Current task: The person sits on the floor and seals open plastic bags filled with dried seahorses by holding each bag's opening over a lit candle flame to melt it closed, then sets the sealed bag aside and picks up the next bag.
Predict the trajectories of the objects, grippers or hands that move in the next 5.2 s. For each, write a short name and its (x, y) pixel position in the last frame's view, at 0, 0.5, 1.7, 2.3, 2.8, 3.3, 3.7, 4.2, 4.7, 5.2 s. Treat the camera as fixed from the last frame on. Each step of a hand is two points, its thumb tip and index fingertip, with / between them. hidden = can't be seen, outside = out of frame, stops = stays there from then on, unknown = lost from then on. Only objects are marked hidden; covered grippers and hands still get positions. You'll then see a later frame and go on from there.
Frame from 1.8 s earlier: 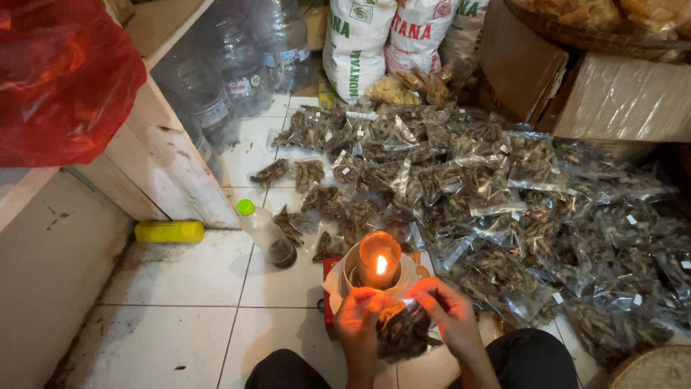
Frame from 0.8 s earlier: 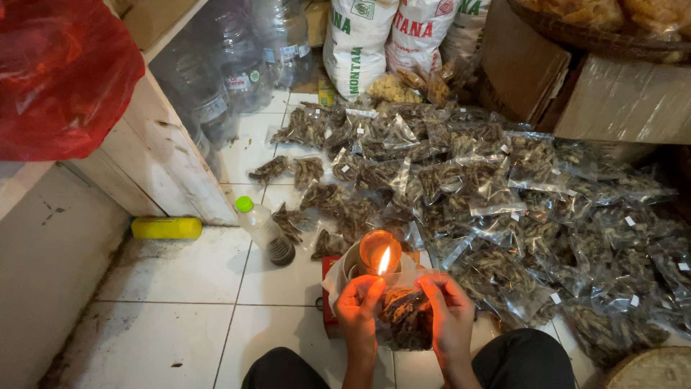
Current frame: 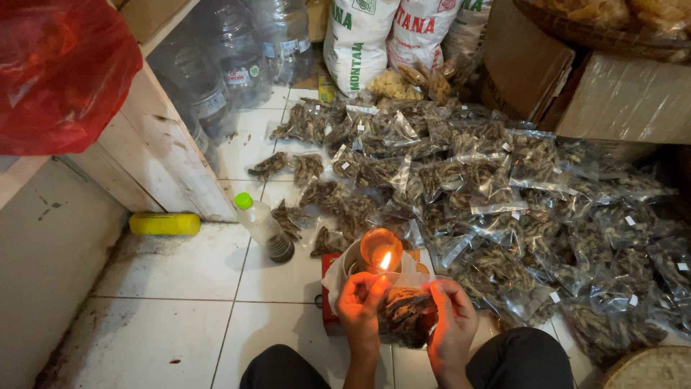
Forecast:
clear bag of dried seahorses: (408, 314) (409, 316) (412, 318) (406, 325) (434, 366) (642, 221) hidden hidden hidden hidden
clear bag of dried seahorses: hidden hidden hidden hidden hidden hidden hidden hidden (609, 339) (465, 335)
thin wooden stick: hidden hidden hidden hidden (406, 329) (392, 314) (379, 318) (390, 314) (406, 315) hidden
left hand: (380, 281)/(376, 279) (380, 283)/(376, 278) (380, 285)/(380, 282) (399, 310)/(397, 302) (414, 329)/(408, 324) (399, 330)/(395, 324) (386, 323)/(384, 321) (395, 321)/(394, 321) (435, 343)/(424, 315) (456, 378)/(443, 304)
right hand: (439, 290)/(433, 289) (444, 293)/(439, 292) (451, 299)/(447, 298) (406, 308)/(406, 296) (483, 355)/(471, 349) (658, 260)/(674, 262) (627, 372)/(633, 372) (624, 386)/(623, 377) (634, 347)/(625, 333) (512, 312)/(512, 311)

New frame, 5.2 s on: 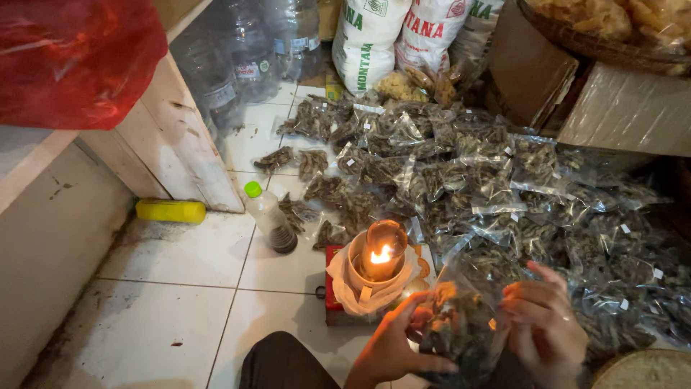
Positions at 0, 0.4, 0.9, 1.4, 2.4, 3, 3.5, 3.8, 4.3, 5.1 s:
clear bag of dried seahorses: (461, 327) (441, 339) (440, 356) (484, 357) (416, 358) (414, 358) (404, 336) (401, 335) (382, 330) (367, 329)
left hand: (451, 370)/(440, 299) (454, 354)/(436, 324) (415, 317)/(420, 313) (475, 332)/(468, 328) (410, 325)/(413, 326) (376, 331)/(393, 322) (378, 297)/(375, 296) (380, 289)/(376, 281) (374, 289)/(373, 284) (353, 281)/(352, 278)
right hand: (507, 306)/(507, 305) (458, 326)/(462, 309) (458, 323)/(452, 321) (498, 339)/(493, 328) (447, 324)/(438, 326) (440, 326)/(423, 320) (425, 291)/(413, 295) (423, 286)/(408, 289) (391, 291)/(387, 286) (368, 283)/(370, 285)

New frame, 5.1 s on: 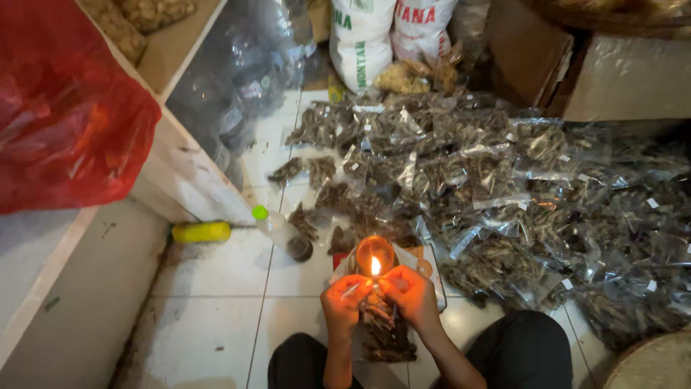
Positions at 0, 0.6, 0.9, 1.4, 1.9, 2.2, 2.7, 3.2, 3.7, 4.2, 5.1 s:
clear bag of dried seahorses: (384, 324) (392, 327) (392, 327) (386, 324) (384, 324) (384, 325) (380, 327) (380, 327) (377, 330) (377, 329) (404, 326)
left hand: (367, 280)/(367, 277) (377, 286)/(376, 285) (376, 286)/(376, 284) (367, 291)/(369, 288) (364, 293)/(363, 289) (363, 295)/(363, 293) (357, 298)/(358, 299) (354, 302)/(355, 302) (351, 306)/(351, 307) (353, 307)/(352, 308) (381, 298)/(379, 296)
right hand: (382, 281)/(384, 282) (396, 284)/(401, 287) (398, 284)/(403, 285) (395, 282)/(397, 282) (393, 282)/(395, 281) (395, 280)/(398, 281) (395, 280)/(398, 283) (395, 281)/(395, 284) (391, 284)/(390, 284) (393, 290)/(404, 281) (409, 291)/(405, 293)

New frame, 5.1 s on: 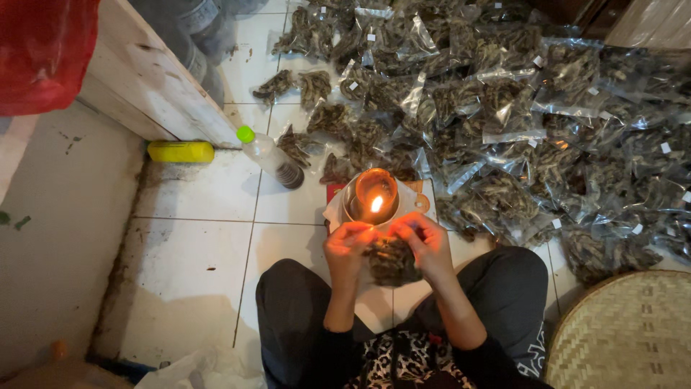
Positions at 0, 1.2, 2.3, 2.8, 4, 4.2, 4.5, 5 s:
clear bag of dried seahorses: (391, 258) (397, 247) (398, 246) (400, 246) (397, 248) (396, 248) (396, 248) (390, 258)
left hand: (371, 232)/(369, 229) (372, 224)/(369, 219) (371, 225)/(368, 219) (368, 228)/(367, 221) (368, 227)/(368, 223) (368, 227)/(367, 222) (369, 228)/(367, 224) (383, 252)/(378, 248)
right hand: (399, 226)/(395, 228) (409, 214)/(404, 216) (421, 215)/(415, 212) (426, 215)/(420, 215) (432, 224)/(427, 226) (433, 225)/(427, 227) (434, 227)/(428, 229) (386, 252)/(389, 241)

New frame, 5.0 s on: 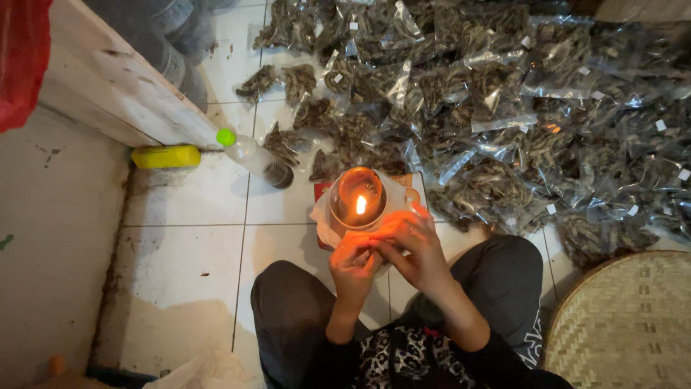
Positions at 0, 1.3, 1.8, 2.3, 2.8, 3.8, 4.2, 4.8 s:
clear bag of dried seahorses: (387, 251) (410, 270) (473, 270) (565, 230) (661, 265) outside outside (604, 251)
flat woven bamboo tray: (623, 326) (662, 344) (665, 351) outside outside hidden hidden hidden
left hand: (379, 245)/(374, 241) (389, 261)/(383, 258) (444, 261)/(436, 236) (566, 259)/(543, 194) (655, 290)/(641, 226) outside outside (615, 276)/(572, 204)
right hand: (382, 246)/(384, 234) (547, 337)/(576, 317) (455, 296)/(470, 256) (571, 257)/(603, 260) (515, 364)/(533, 368) outside outside (589, 312)/(598, 316)

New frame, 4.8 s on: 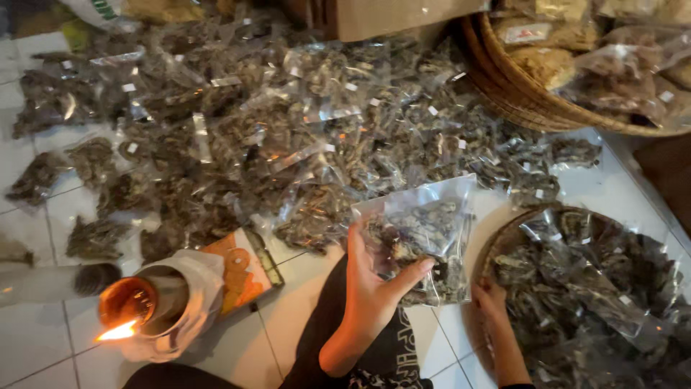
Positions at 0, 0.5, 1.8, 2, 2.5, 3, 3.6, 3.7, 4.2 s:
clear bag of dried seahorses: (417, 242) (364, 235) hidden hidden hidden hidden hidden hidden hidden
clear bag of dried seahorses: hidden hidden (413, 278) (409, 285) (354, 282) (305, 315) (307, 325) (304, 332) (339, 358)
round woven basket of seahorse bags: (583, 303) (505, 274) (480, 269) stops
left hand: (429, 262)/(384, 208) (379, 251)/(336, 208) (364, 117)/(287, 84) (402, 276)/(370, 192) (365, 303)/(333, 268) (333, 345)/(302, 287) (324, 344)/(296, 306) (323, 345)/(301, 310) (328, 336)/(322, 321)
right hand: (460, 268)/(468, 266) (390, 216)/(385, 210) (429, 309)/(412, 291) (419, 292)/(408, 281) (373, 287)/(390, 250) (333, 314)/(318, 268) (328, 313)/(318, 303) (332, 315)/(322, 306) (328, 322)/(331, 318)

